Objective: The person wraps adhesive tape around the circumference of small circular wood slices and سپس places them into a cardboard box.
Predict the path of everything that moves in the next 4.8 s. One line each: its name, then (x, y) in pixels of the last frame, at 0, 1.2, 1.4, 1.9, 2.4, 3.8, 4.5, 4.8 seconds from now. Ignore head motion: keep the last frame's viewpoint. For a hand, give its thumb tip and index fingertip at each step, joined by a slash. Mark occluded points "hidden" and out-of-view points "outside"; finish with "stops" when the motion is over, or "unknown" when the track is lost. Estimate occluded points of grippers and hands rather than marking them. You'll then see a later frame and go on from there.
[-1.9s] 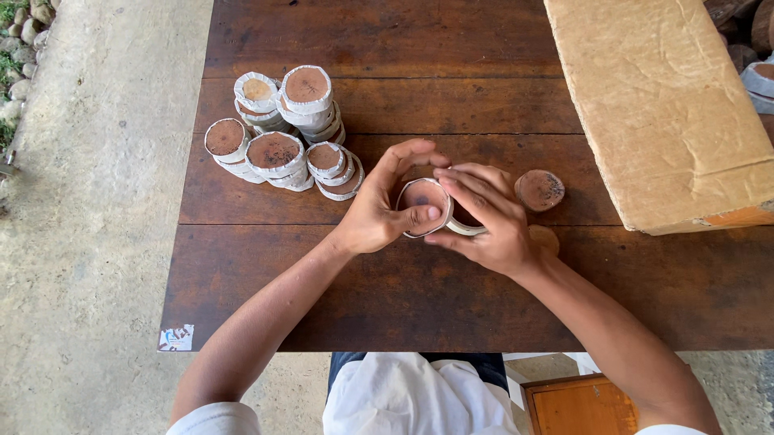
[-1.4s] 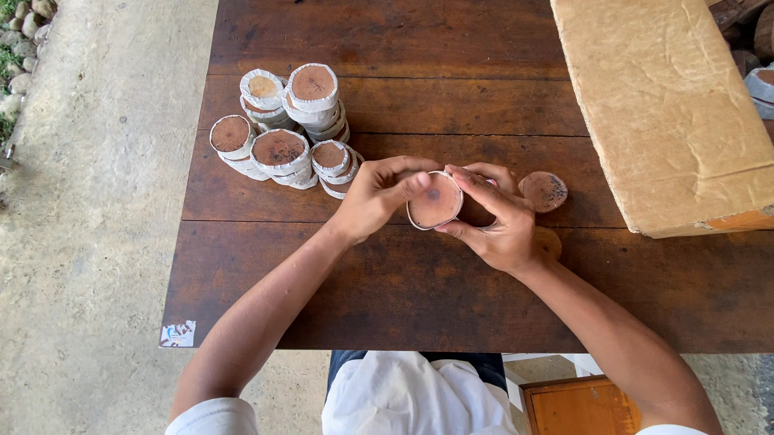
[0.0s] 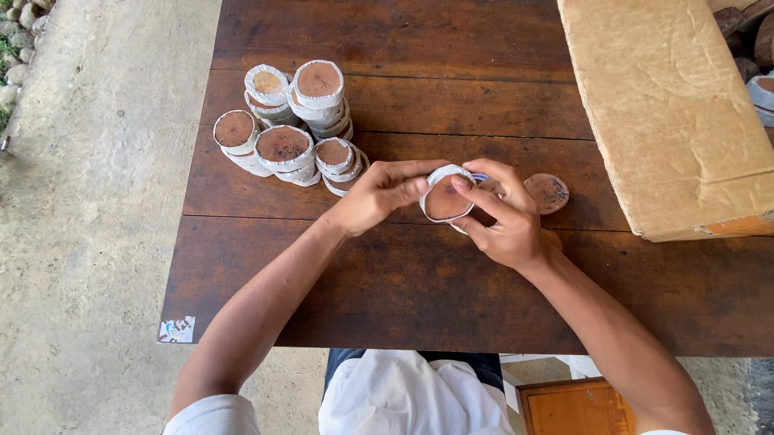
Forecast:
wood slice with white-taped rim: (447, 196) (455, 195) (462, 198) (469, 197) (459, 193) (448, 186) (464, 204) (466, 213)
left hand: (435, 183)/(451, 165) (444, 205)/(448, 178) (450, 205)/(448, 188) (453, 226)/(459, 185) (450, 206)/(450, 182) (446, 189)/(443, 168) (446, 198)/(449, 179) (460, 238)/(460, 203)
right hand: (448, 210)/(455, 176) (450, 211)/(463, 182) (440, 223)/(476, 173) (457, 201)/(476, 168) (465, 204)/(474, 165) (441, 231)/(461, 162) (481, 196)/(457, 182) (491, 179)/(452, 200)

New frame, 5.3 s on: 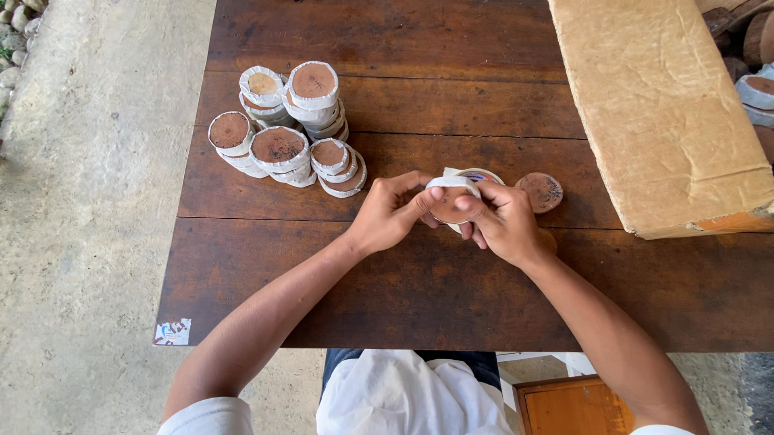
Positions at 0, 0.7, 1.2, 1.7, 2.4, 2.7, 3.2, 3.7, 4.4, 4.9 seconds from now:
left hand: (437, 192)/(447, 190) (432, 186)/(437, 191) (439, 190)/(438, 202) (444, 197)/(452, 192) (448, 215)/(452, 156) (440, 201)/(445, 160) (435, 187)/(449, 163) (434, 182)/(454, 174) (427, 172)/(442, 202) (420, 168)/(443, 186)
right hand: (458, 197)/(461, 214) (450, 210)/(451, 209) (455, 197)/(462, 225) (455, 190)/(457, 224) (471, 185)/(451, 173) (446, 228)/(462, 152) (464, 201)/(458, 164) (472, 187)/(457, 177) (471, 208)/(455, 178) (429, 229)/(445, 178)

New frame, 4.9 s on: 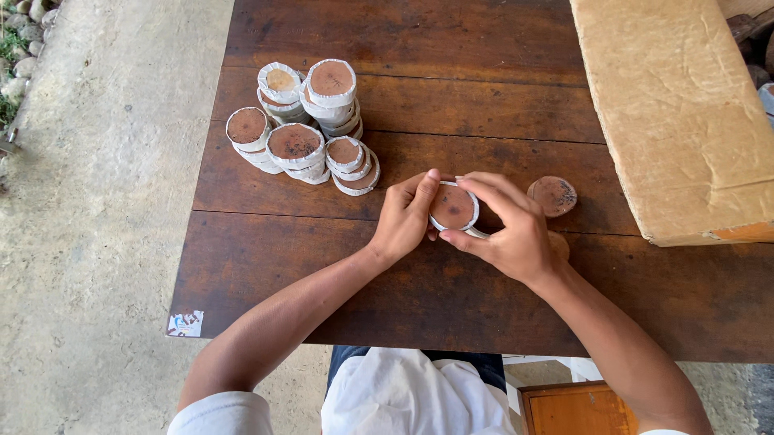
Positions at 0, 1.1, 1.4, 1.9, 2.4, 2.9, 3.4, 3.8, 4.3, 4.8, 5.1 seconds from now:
wood slice with white-taped rim: (452, 207) (295, 143) (279, 146) stops
cardboard box flap: (680, 121) (680, 121) (680, 121) (680, 121) (680, 121) (680, 121) (654, 51) (656, 72) (664, 75) (676, 71) (674, 74)
left hand: (436, 170)/(458, 188) (462, 243)/(462, 239) (465, 239)/(469, 232) (441, 193)/(441, 165) (449, 189)/(455, 169) (462, 182)/(466, 170) (748, 105)/(745, 67) (713, 99)/(747, 25) (700, 117)/(735, 29) (720, 116)/(735, 50) (717, 120)/(732, 57)
right hand: (443, 230)/(461, 181) (298, 166)/(284, 121) (411, 135)/(396, 109) (528, 213)/(525, 154) (539, 225)/(545, 161) outside (748, 183)/(739, 165) (760, 200)/(729, 155) (671, 130)/(669, 124) (720, 71)/(717, 71) (729, 53)/(719, 39)

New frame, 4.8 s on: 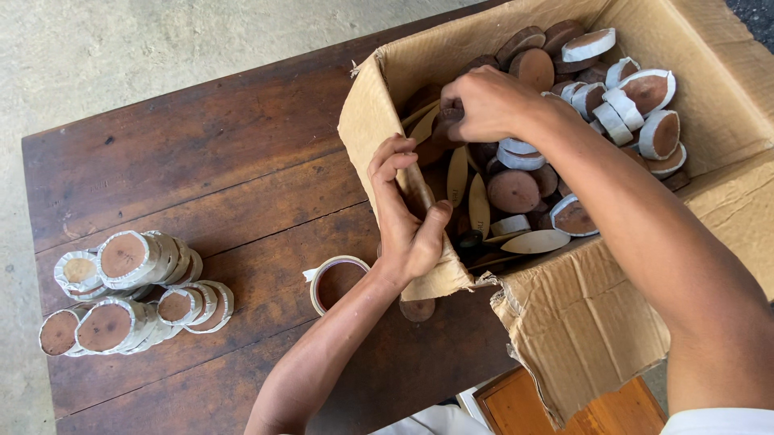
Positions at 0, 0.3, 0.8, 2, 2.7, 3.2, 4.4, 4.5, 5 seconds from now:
cardboard box flap: (393, 175) (393, 178) (392, 180) (375, 196) (375, 196) (375, 183) (385, 183) stops
small reddish wood slice: (450, 124) (459, 111) (497, 68) (284, 228) (278, 237) (274, 244) stops
left hand: (441, 208)/(414, 163) (440, 212)/(413, 171) (441, 211)/(417, 169) (303, 241)/(283, 212) (345, 214)/(334, 178) (468, 263)/(458, 230) (456, 256)/(458, 232) stops
right hand: (455, 132)/(458, 126) (457, 111)/(453, 91) (494, 78)/(504, 46) (499, 65)/(500, 41) (511, 93)/(537, 33) (505, 92)/(518, 85) (514, 83)/(518, 91) (515, 90)/(522, 94) (520, 80)/(519, 66)

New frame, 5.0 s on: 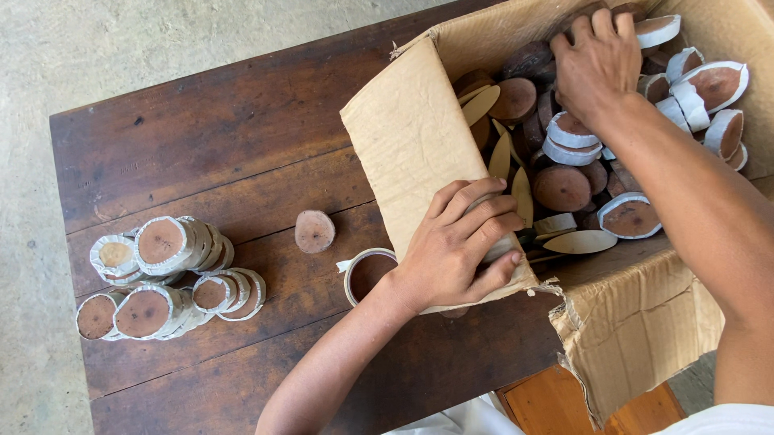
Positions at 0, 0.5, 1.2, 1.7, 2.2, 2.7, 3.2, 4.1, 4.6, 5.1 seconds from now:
small brown wood slice: hidden hidden hidden hidden (582, 53) (494, 163) (340, 235) hidden hidden hidden
large thin wood slice: hidden hidden hidden hidden (582, 22) (472, 105) (430, 140) (332, 248) (343, 242) hidden
thick wood slice with dark bark: hidden hidden hidden hidden (631, 16) (565, 93) (508, 138) (350, 249) (344, 234) (350, 232)
left hand: (518, 250)/(520, 225) (515, 247)/(519, 224) (514, 249)/(517, 225) (514, 248)/(519, 227) (516, 249)/(518, 226) (512, 245)/(454, 142) (335, 230)/(348, 218) (317, 203)/(315, 183) (327, 199)/(324, 165) (552, 289)/(550, 216)
right hand: (569, 65)/(568, 50) (538, 91)/(553, 59) (566, 65)/(580, 83) (561, 72)/(578, 89) (603, 48)/(606, 32) (526, 152)/(505, 115) (467, 182)/(453, 155) (362, 267)/(355, 254) (352, 235)/(344, 223) (595, 32)/(608, 32)

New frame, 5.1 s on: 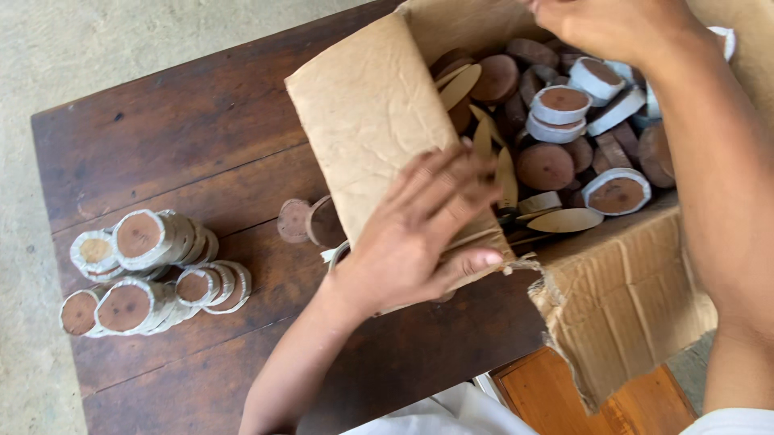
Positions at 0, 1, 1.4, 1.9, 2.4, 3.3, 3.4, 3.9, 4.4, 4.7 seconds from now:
cardboard box flap: (393, 157) (393, 152) (392, 151) (388, 148) (400, 148) (387, 147) (389, 149) (392, 149) (388, 153) (385, 173)
small pale wood slice: hidden (539, 48) (551, 51) (570, 56) (594, 62) (358, 237) (355, 223) (327, 174) (296, 119) (273, 119)
round brown wood slice: hidden hidden hidden hidden (529, 42) (335, 237) (344, 225) (344, 225) (344, 225) hidden
reddish wood slice with dark center: hidden (527, 55) (527, 55) (527, 55) (527, 55) (527, 55) (527, 55) (527, 55) (529, 61) (508, 118)
left hand: (503, 263)/(500, 190) (488, 219)/(475, 217) (492, 219)/(478, 220) (491, 221)/(477, 218) (482, 220)/(473, 218) (481, 258)/(472, 234) (482, 253)/(482, 224) (481, 254)/(484, 223) (489, 250)/(490, 222) (315, 129)/(304, 82)
right hand: (543, 6)/(557, 6) (545, 38)/(544, 27) (555, 25)/(574, 28) unknown

